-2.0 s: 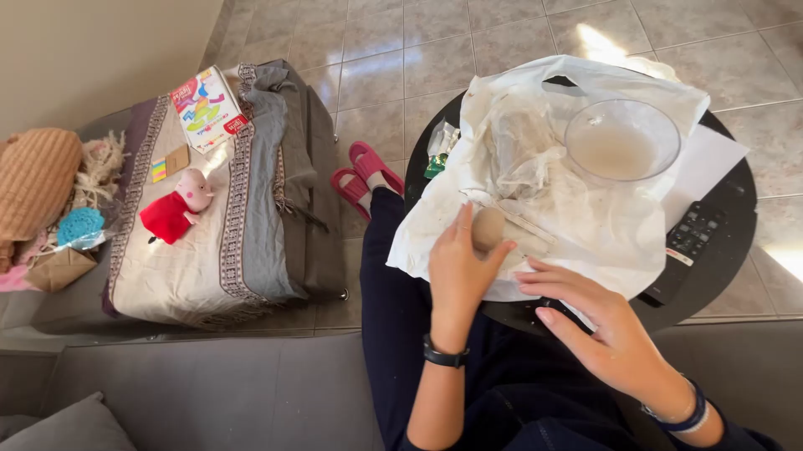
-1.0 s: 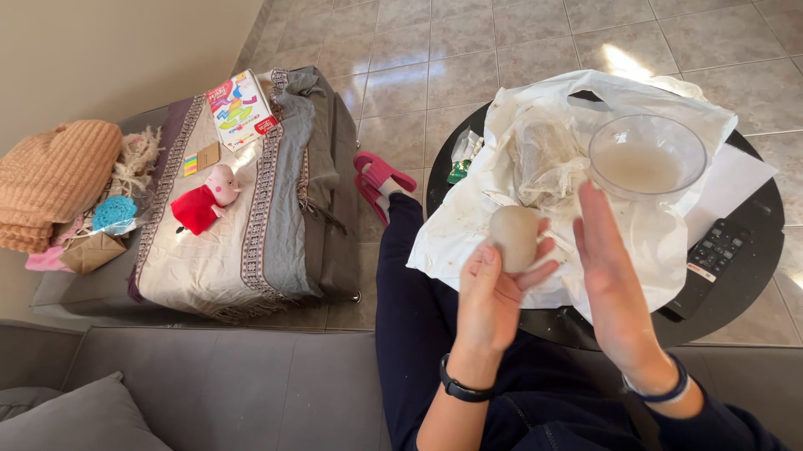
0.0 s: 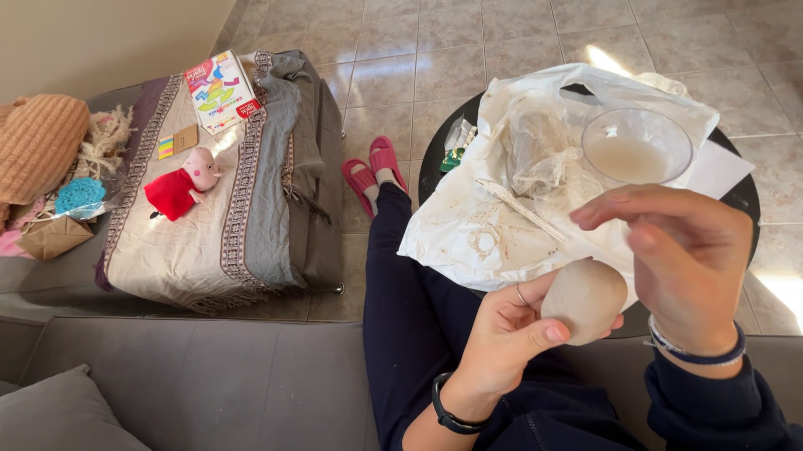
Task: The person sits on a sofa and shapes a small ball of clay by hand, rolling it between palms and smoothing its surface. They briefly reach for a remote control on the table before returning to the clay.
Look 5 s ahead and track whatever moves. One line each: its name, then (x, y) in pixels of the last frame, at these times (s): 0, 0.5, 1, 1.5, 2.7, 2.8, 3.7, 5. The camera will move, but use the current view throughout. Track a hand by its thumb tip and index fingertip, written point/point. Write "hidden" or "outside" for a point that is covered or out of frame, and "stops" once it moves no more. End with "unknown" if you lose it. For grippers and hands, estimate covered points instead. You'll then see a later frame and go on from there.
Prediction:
gray-beige clay ball: (583, 301) (555, 284) (564, 290) (531, 265) (572, 299) (573, 301) (572, 286) (592, 316)
left hand: (565, 327)/(591, 280) (552, 306)/(564, 259) (553, 304)/(567, 261) (504, 265)/(547, 248) (566, 324)/(573, 269) (562, 326)/(575, 274) (562, 310)/(571, 260) (575, 326)/(587, 273)
right hand: (623, 234)/(611, 220) (539, 339)/(547, 254) (564, 305)/(564, 262) (590, 312)/(558, 222) (551, 351)/(548, 263) (555, 337)/(551, 271) (566, 321)/(565, 262) (607, 260)/(603, 231)

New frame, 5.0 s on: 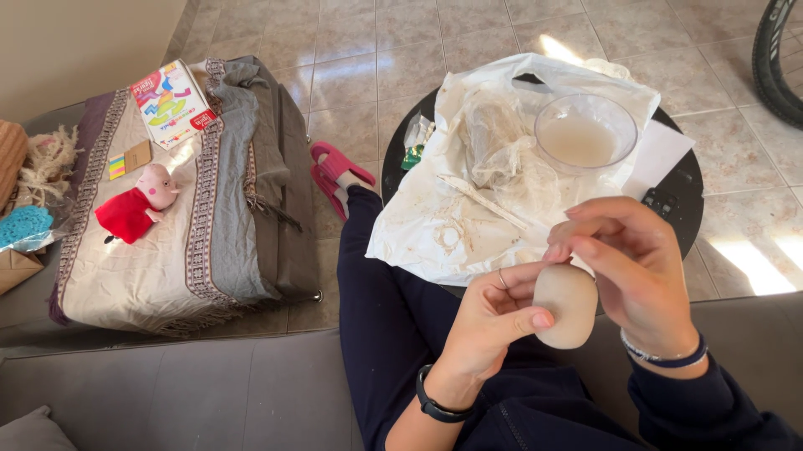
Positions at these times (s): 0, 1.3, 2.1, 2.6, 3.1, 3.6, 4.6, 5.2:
gray-beige clay ball: (565, 306) (552, 282) (564, 281) (565, 289) (574, 300) (577, 310) (569, 315) (557, 306)
left hand: (548, 317)/(557, 263) (536, 302)/(530, 242) (560, 302)/(507, 218) (548, 300)/(514, 224) (539, 295)/(582, 274) (549, 320)/(573, 281) (563, 346)/(573, 278) (550, 332)/(561, 280)
right hand: (576, 249)/(571, 219) (572, 325)/(545, 217) (599, 227)/(559, 206) (550, 324)/(545, 253) (551, 343)/(564, 258) (588, 333)/(590, 285) (580, 338)/(580, 282) (544, 358)/(535, 268)

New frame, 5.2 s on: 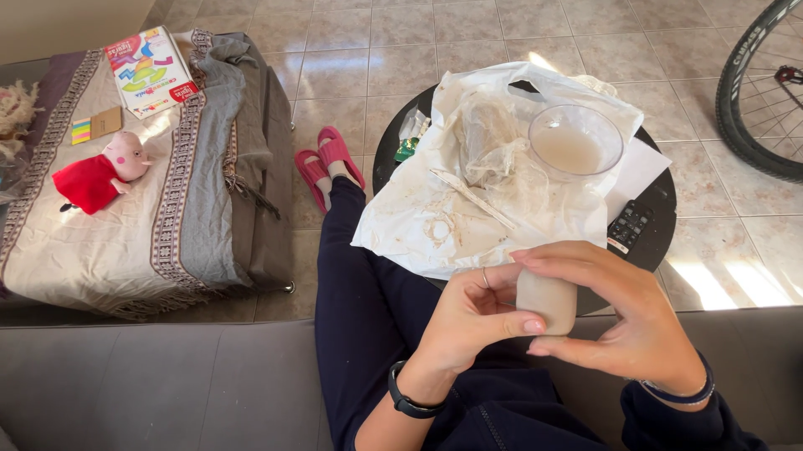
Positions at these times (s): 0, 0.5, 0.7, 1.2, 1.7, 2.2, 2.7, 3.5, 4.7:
gray-beige clay ball: (546, 301) (561, 306) (567, 310) (542, 283) (559, 277) (569, 284) (556, 304) (555, 303) (560, 299)
left hand: (537, 326)/(548, 278) (548, 337)/(555, 270) (554, 343)/(565, 276) (531, 296)/(537, 254) (535, 279)/(543, 234) (549, 284)/(575, 246) (535, 298)/(564, 286) (527, 310)/(563, 273) (548, 328)/(549, 263)
right hand: (532, 350)/(528, 262) (562, 294)/(554, 273) (575, 258)/(563, 259) (529, 333)/(526, 247) (551, 290)/(551, 250) (598, 232)/(595, 221) (565, 322)/(550, 274) (556, 313)/(539, 269) (594, 292)/(560, 250)

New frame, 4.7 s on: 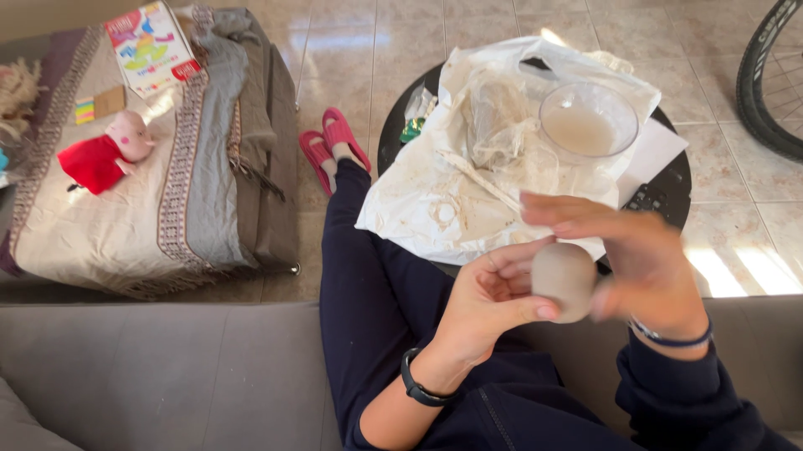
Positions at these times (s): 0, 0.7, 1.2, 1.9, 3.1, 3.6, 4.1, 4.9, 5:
gray-beige clay ball: (563, 282) (553, 276) (532, 261) (537, 267) (527, 308) (431, 344) (443, 339) (475, 319) (498, 319)
left hand: (550, 311)/(553, 245) (545, 296)/(544, 235) (530, 288)/(519, 221) (533, 294)/(517, 226) (459, 379)/(485, 271) (349, 376)/(310, 240) (331, 328)/(354, 240) (387, 365)/(379, 233) (405, 358)/(381, 235)
right hand: (601, 276)/(566, 231) (556, 255)/(540, 227) (633, 257)/(558, 214) (544, 339)/(529, 304) (583, 337)/(529, 207) (538, 391)/(437, 289) (532, 366)/(449, 266) (520, 310)/(475, 203) (543, 280)/(493, 179)

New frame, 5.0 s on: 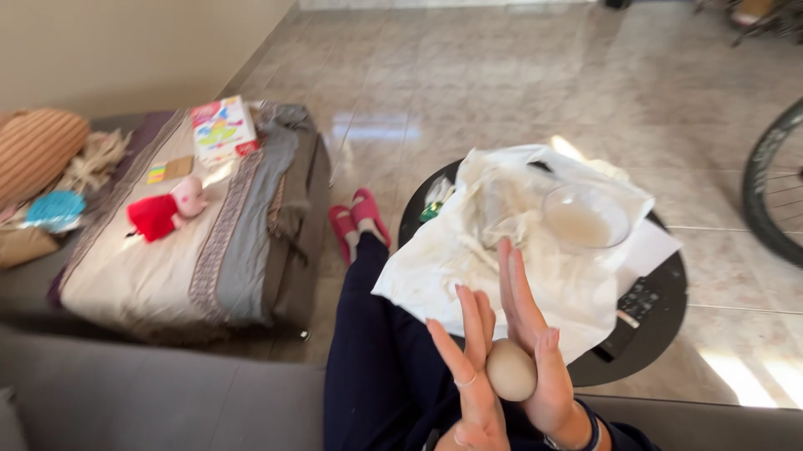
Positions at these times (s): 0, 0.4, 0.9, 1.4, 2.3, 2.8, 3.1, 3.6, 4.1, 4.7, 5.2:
gray-beige clay ball: (511, 370) (455, 384) (503, 387) (513, 401) (508, 353) (495, 347) (481, 353) (462, 395) (504, 382) (500, 389) (499, 378)
left hand: (427, 394)/(414, 288) (375, 382)/(342, 301) (411, 389)/(411, 299) (481, 422)/(532, 359) (421, 327)/(448, 283) (439, 311)/(477, 283) (428, 313)/(461, 277) (412, 383)/(391, 307) (461, 351)/(468, 282) (463, 332)/(496, 279) (430, 321)/(454, 272)
right hand: (548, 334)/(510, 251) (496, 387)/(441, 337) (549, 382)/(509, 342) (570, 370)/(550, 299) (537, 301)/(520, 331) (578, 300)/(547, 327) (555, 342)/(530, 270) (529, 414)/(457, 323) (483, 387)/(513, 299) (512, 375)/(493, 363) (531, 343)/(527, 314)

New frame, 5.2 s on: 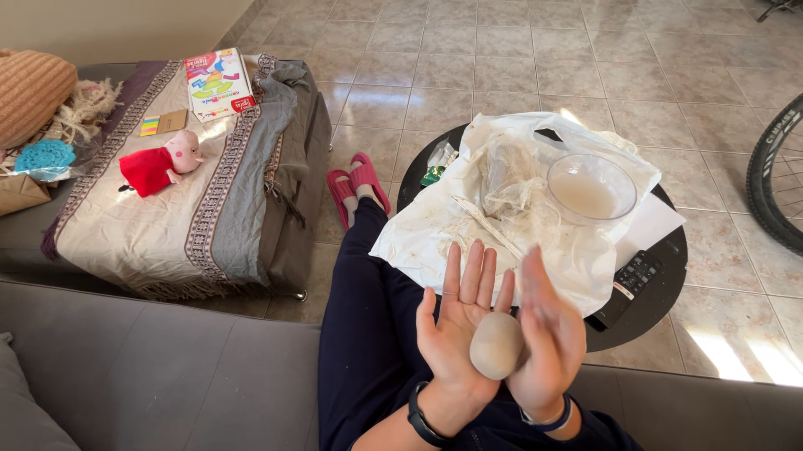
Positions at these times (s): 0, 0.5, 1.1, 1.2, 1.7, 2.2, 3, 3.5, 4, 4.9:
gray-beige clay ball: (496, 346) (508, 359) (559, 356) (541, 359) (525, 330) (495, 360) (481, 313) (469, 314) (524, 319) (484, 340)
left hand: (428, 288)/(454, 241) (473, 366)/(409, 310) (538, 439)/(483, 306) (512, 429)/(463, 296) (500, 345)/(451, 239) (433, 336)/(411, 267) (452, 268)/(413, 227) (427, 261)/(455, 228) (442, 280)/(475, 244) (432, 294)/(467, 253)
right hand: (530, 312)/(528, 284) (573, 324)/(528, 251) (634, 272)/(564, 197) (615, 307)/(554, 216) (596, 330)/(535, 227) (563, 379)/(496, 264) (542, 270)/(504, 222) (574, 295)/(542, 233) (584, 271)/(515, 322) (503, 326)/(468, 326)

